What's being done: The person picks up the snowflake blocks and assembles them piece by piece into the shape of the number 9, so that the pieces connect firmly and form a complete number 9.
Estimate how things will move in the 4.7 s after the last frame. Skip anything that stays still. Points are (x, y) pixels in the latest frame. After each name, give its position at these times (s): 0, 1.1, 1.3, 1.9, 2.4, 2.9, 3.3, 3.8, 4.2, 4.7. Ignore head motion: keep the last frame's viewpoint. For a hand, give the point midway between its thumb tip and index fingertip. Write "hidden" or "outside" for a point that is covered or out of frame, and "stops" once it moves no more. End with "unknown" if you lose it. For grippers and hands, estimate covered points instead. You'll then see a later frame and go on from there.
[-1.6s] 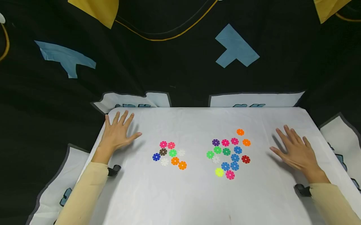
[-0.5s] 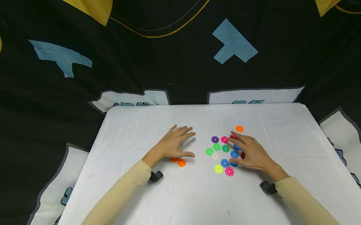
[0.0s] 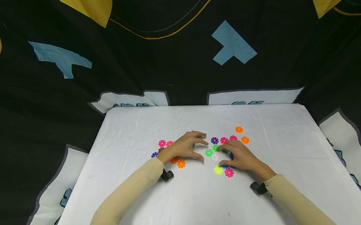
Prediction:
light green snowflake block: (209, 153) (207, 154) (207, 155) (208, 157) (207, 159) (209, 162) (205, 153) stops
white snowflake block: (215, 157) (219, 153) (218, 154) (216, 154) (214, 157) (215, 161) (210, 152) (211, 151) stops
left hand: (201, 152) (204, 156) (203, 157) (205, 157) (205, 158) (206, 161) (203, 153) (203, 150) stops
right hand: (213, 157) (214, 155) (213, 156) (212, 156) (211, 160) (213, 162) (222, 150) (222, 151) (219, 150) (216, 149)

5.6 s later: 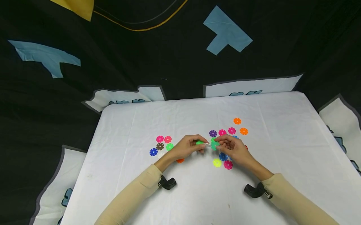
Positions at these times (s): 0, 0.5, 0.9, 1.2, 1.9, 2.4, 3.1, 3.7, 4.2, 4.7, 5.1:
light green snowflake block: (200, 143) (200, 144) (200, 145) (200, 146) (201, 148) (198, 146) (197, 149) (197, 150) (198, 151) (198, 153) (199, 155)
white snowflake block: (206, 144) (207, 144) (207, 146) (208, 148) (209, 151) (204, 146) (204, 149) stops
blue snowflake block: (223, 157) (223, 157) (223, 157) (223, 157) (223, 157) (223, 157) (223, 157) (225, 148) (219, 148) stops
left hand: (203, 145) (203, 145) (203, 147) (204, 149) (205, 152) (203, 145) (204, 147) stops
right hand: (212, 144) (211, 145) (211, 146) (210, 148) (211, 149) (219, 147) (219, 156) (220, 150) (214, 150) (212, 152) (211, 153)

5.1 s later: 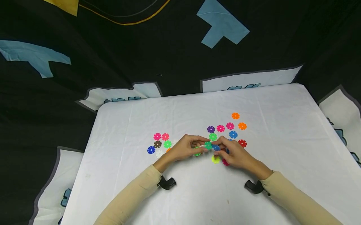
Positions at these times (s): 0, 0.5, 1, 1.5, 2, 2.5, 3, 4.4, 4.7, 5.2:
light green snowflake block: (197, 152) (197, 151) (195, 153) (189, 151) (190, 151) (192, 151) (191, 152) hidden (190, 154) (189, 153)
white snowflake block: (202, 147) (202, 146) (202, 147) (194, 144) (195, 144) (195, 144) (195, 144) hidden hidden hidden
teal green snowflake block: (208, 146) (208, 146) (207, 147) (200, 142) (200, 141) (200, 141) (200, 141) (196, 143) stops
blue snowflake block: (216, 148) (216, 149) (215, 148) (207, 143) (207, 142) (207, 141) (206, 141) (206, 145) (204, 142) (204, 142)
blue snowflake block: (233, 134) (233, 134) (233, 134) (233, 134) (234, 136) (217, 142) (215, 142) (213, 147) (211, 142) (211, 143)
left hand: (204, 146) (205, 146) (203, 146) (197, 142) (198, 141) (199, 141) (200, 142) (201, 146) (199, 143) (199, 139)
right hand: (209, 150) (210, 152) (208, 150) (229, 136) (229, 137) (214, 144) (213, 143) (209, 148) (213, 145) (225, 145)

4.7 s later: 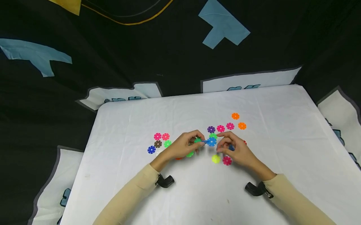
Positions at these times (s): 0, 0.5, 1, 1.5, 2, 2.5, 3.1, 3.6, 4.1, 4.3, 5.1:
blue snowflake block: (205, 141) (205, 142) (202, 142) (202, 139) (201, 142) (201, 142) (201, 144) (197, 142) stops
blue snowflake block: (212, 142) (212, 143) (208, 144) (208, 140) (208, 142) (207, 142) (208, 144) (204, 141) stops
blue snowflake block: (230, 143) (230, 143) (232, 141) (222, 142) (215, 144) (215, 145) (213, 150) (210, 144) stops
blue snowflake block: (231, 148) (231, 148) (231, 148) (231, 148) (231, 148) (231, 148) (231, 148) (231, 148) (233, 152) (231, 150) (218, 146)
right hand: (213, 144) (225, 145) (227, 142) (220, 142) (213, 146) (210, 148) (209, 153) (219, 152) (227, 153) (226, 150) (214, 144)

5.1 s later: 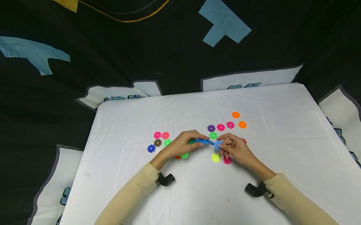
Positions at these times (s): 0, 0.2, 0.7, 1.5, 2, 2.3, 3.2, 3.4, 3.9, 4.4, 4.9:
light green snowflake block: (185, 156) (185, 155) (186, 155) (185, 160) (188, 162) (187, 161) (187, 161) (188, 161) (192, 165) (192, 168) (188, 168)
teal green snowflake block: (191, 142) (191, 142) (191, 142) (192, 148) (192, 152) (192, 150) (192, 152) (192, 152) (192, 153) (192, 155) (191, 156)
blue snowflake block: (205, 142) (204, 141) (204, 141) (202, 140) (200, 140) (199, 138) (198, 138) (199, 139) stops
blue snowflake block: (218, 145) (218, 144) (218, 144) (216, 147) (215, 144) (212, 140) (212, 140) stops
pink snowflake block: (227, 160) (227, 160) (227, 160) (227, 160) (227, 160) (227, 160) (230, 150) (230, 144) (219, 142) (218, 143) (217, 147)
right hand: (214, 143) (213, 144) (213, 143) (210, 146) (214, 144) (223, 157) (223, 151) (224, 145) (215, 143) (212, 145) (211, 149)

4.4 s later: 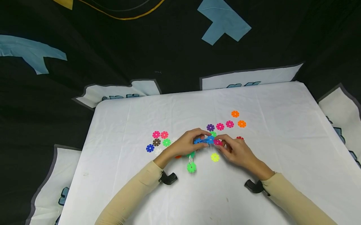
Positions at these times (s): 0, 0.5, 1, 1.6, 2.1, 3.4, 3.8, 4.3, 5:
light green snowflake block: (191, 167) (187, 168) (187, 171) (189, 169) (191, 169) (193, 171) (192, 170) (194, 166) (192, 155)
white snowflake block: (191, 161) (187, 161) (187, 164) (187, 162) (189, 162) (190, 164) (189, 164) (190, 159) (189, 149)
teal green snowflake block: (191, 154) (190, 156) (189, 158) (187, 156) (188, 156) (188, 157) (188, 157) (188, 153) (186, 143)
blue snowflake block: (210, 140) (210, 142) (209, 145) (204, 139) (205, 138) (203, 135) (204, 137) (202, 132) (198, 125)
pink snowflake block: (218, 142) (216, 147) (215, 148) (211, 141) (213, 141) (211, 139) (212, 140) (210, 135) (204, 126)
red snowflake block: (240, 138) (240, 138) (240, 138) (240, 141) (221, 143) (218, 140) (218, 141) (216, 136) (210, 127)
left hand: (205, 141) (206, 143) (205, 145) (201, 139) (203, 139) (204, 136) (205, 138) (204, 132) (202, 127)
right hand: (212, 145) (211, 149) (212, 148) (235, 142) (216, 145) (213, 139) (212, 140) (212, 136) (211, 154)

